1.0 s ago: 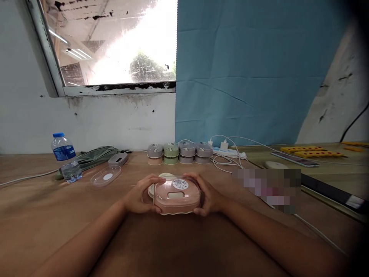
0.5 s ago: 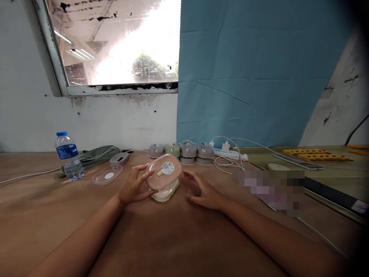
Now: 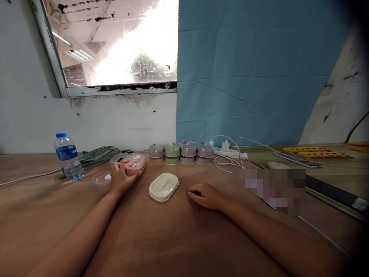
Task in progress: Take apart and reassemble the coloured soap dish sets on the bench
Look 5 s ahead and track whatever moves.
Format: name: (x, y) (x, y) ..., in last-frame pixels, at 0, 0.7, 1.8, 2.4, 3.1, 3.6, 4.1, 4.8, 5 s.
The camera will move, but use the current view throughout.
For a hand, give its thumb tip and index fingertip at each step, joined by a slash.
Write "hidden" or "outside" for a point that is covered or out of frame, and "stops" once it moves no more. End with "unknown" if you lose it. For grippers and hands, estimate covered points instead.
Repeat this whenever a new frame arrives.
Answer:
pink soap dish with clear lid: (134, 164) (138, 168) (139, 156) stops
cream soap dish base: (164, 187) (164, 187) (164, 187) (164, 187) (164, 187) (164, 187) (164, 187) (171, 194) (171, 194)
grey slotted soap dish tray: (119, 158) (119, 158) (119, 158) (119, 158) (124, 156) (165, 175) (168, 180) (171, 184) (171, 185)
left hand: (139, 172)/(130, 160) (144, 176)/(135, 167) (143, 166)/(140, 156) (132, 160)/(126, 154) (124, 160)/(123, 158) (161, 188)/(164, 185) (165, 194)/(167, 189) (130, 179)/(135, 168) (115, 182)/(114, 181)
right hand: (191, 194)/(198, 201) (193, 197)/(200, 202) (192, 201)/(196, 205) (192, 200)/(196, 205) (193, 200)/(198, 205) (193, 190)/(198, 195) (191, 191)/(191, 196) (191, 196)/(181, 188) (190, 195)/(181, 189)

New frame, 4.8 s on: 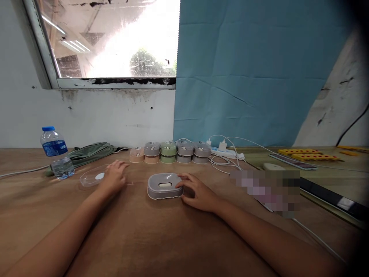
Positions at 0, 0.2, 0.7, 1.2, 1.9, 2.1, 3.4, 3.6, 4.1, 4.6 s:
cream soap dish base: (165, 196) (166, 196) (165, 205) (159, 217) (159, 218) (159, 218) (160, 218) (160, 218) (160, 206) (161, 202)
grey slotted soap dish tray: (165, 185) (166, 186) (165, 193) (162, 202) (162, 204) (162, 204) (162, 204) (162, 204) (162, 195) (161, 190)
clear soap dish lid with sticker: (95, 178) (99, 174) (134, 166) (147, 177) (157, 185) (159, 187) (161, 195) (161, 196) (161, 187) (161, 184)
left hand: (123, 177)/(129, 166) (108, 181)/(107, 179) (127, 161)/(129, 164) (141, 168)/(144, 169) unknown
right hand: (186, 196)/(176, 189) (185, 196)/(176, 189) (185, 201)/(179, 196) (185, 211)/(172, 189) (184, 212)/(168, 193) (184, 211)/(168, 193) (185, 214)/(171, 194) (184, 214)/(171, 196) (184, 206)/(170, 186) (183, 201)/(177, 172)

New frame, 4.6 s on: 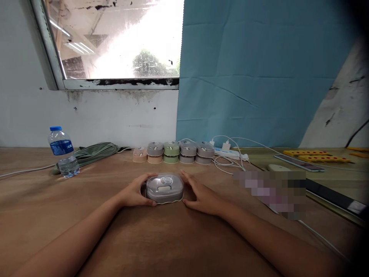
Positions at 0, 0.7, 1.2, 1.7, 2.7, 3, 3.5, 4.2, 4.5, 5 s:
cream soap dish base: (166, 201) (134, 152) hidden hidden hidden hidden hidden hidden hidden hidden
grey slotted soap dish tray: (165, 190) (133, 146) (142, 148) (138, 150) stops
clear soap dish lid with sticker: (165, 184) (133, 142) (142, 145) (138, 146) stops
left hand: (154, 204)/(158, 175) (138, 153)/(123, 143) (147, 153)/(134, 144) (149, 176)/(148, 174) (160, 192)/(154, 196) (160, 192)/(154, 196) (162, 193)/(159, 193) (178, 200)/(175, 197) stops
right hand: (187, 201)/(180, 172) (187, 199)/(179, 192) (188, 200)/(180, 191) (187, 199)/(180, 193) (195, 192)/(204, 196) (194, 193)/(201, 198) (192, 199)/(187, 200) (184, 232)/(169, 201) stops

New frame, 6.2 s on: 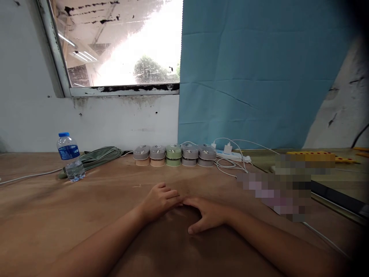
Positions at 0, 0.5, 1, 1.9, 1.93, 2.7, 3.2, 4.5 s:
grey slotted soap dish tray: (141, 154) (141, 154) (141, 154) (141, 154) (141, 154) (141, 154) (144, 152) (177, 202)
clear soap dish lid with sticker: (141, 150) (141, 150) (141, 150) (141, 150) (141, 150) (141, 150) (144, 149) (177, 194)
left hand: (181, 204)/(183, 199) (180, 204)/(183, 201) (181, 207)/(183, 203) (183, 212)/(188, 206) (183, 212)/(187, 205) (181, 211)/(186, 203) (147, 156)/(137, 146) (162, 217)/(168, 181)
right hand: (192, 236)/(175, 207) (192, 237)/(174, 207) (192, 239)/(173, 209) (192, 235)/(172, 206) (192, 235)/(172, 206) (191, 234)/(172, 204) (188, 232)/(172, 207) (192, 217)/(181, 187)

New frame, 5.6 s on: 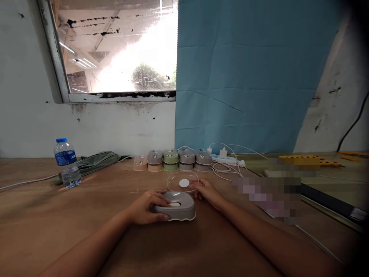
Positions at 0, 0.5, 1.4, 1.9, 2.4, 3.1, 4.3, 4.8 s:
cream soap dish base: (175, 218) (174, 220) (171, 218) (171, 218) (171, 218) (171, 218) (175, 216) (169, 204)
grey slotted soap dish tray: (175, 206) (175, 208) (169, 193) (136, 169) (111, 163) (123, 166) stops
left hand: (167, 221)/(173, 209) (165, 219)/(171, 210) (161, 204)/(165, 195) (130, 172)/(132, 171) (115, 169)/(112, 166) (124, 170)/(122, 169) (161, 229)/(166, 224) (160, 219)/(161, 217)

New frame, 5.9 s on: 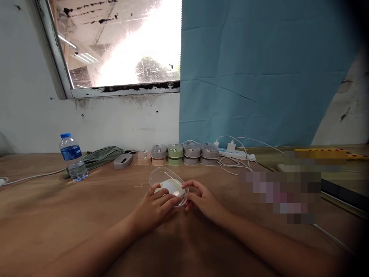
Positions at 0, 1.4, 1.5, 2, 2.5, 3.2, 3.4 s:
pink soap dish with clear lid: (144, 158) (144, 158) (144, 158) (145, 156) (143, 173) (174, 174) (174, 174)
cream soap dish base: (170, 191) (168, 194) (167, 194) (168, 194) (168, 194) (169, 205) (166, 209)
clear soap dish lid with sticker: (168, 187) (114, 177) (111, 176) stops
right hand: (185, 194)/(184, 187) (187, 197)/(184, 192) (187, 197)/(184, 192) (188, 199)/(184, 192) (189, 200)/(179, 189) (189, 209)/(181, 208) (187, 213)/(180, 212)

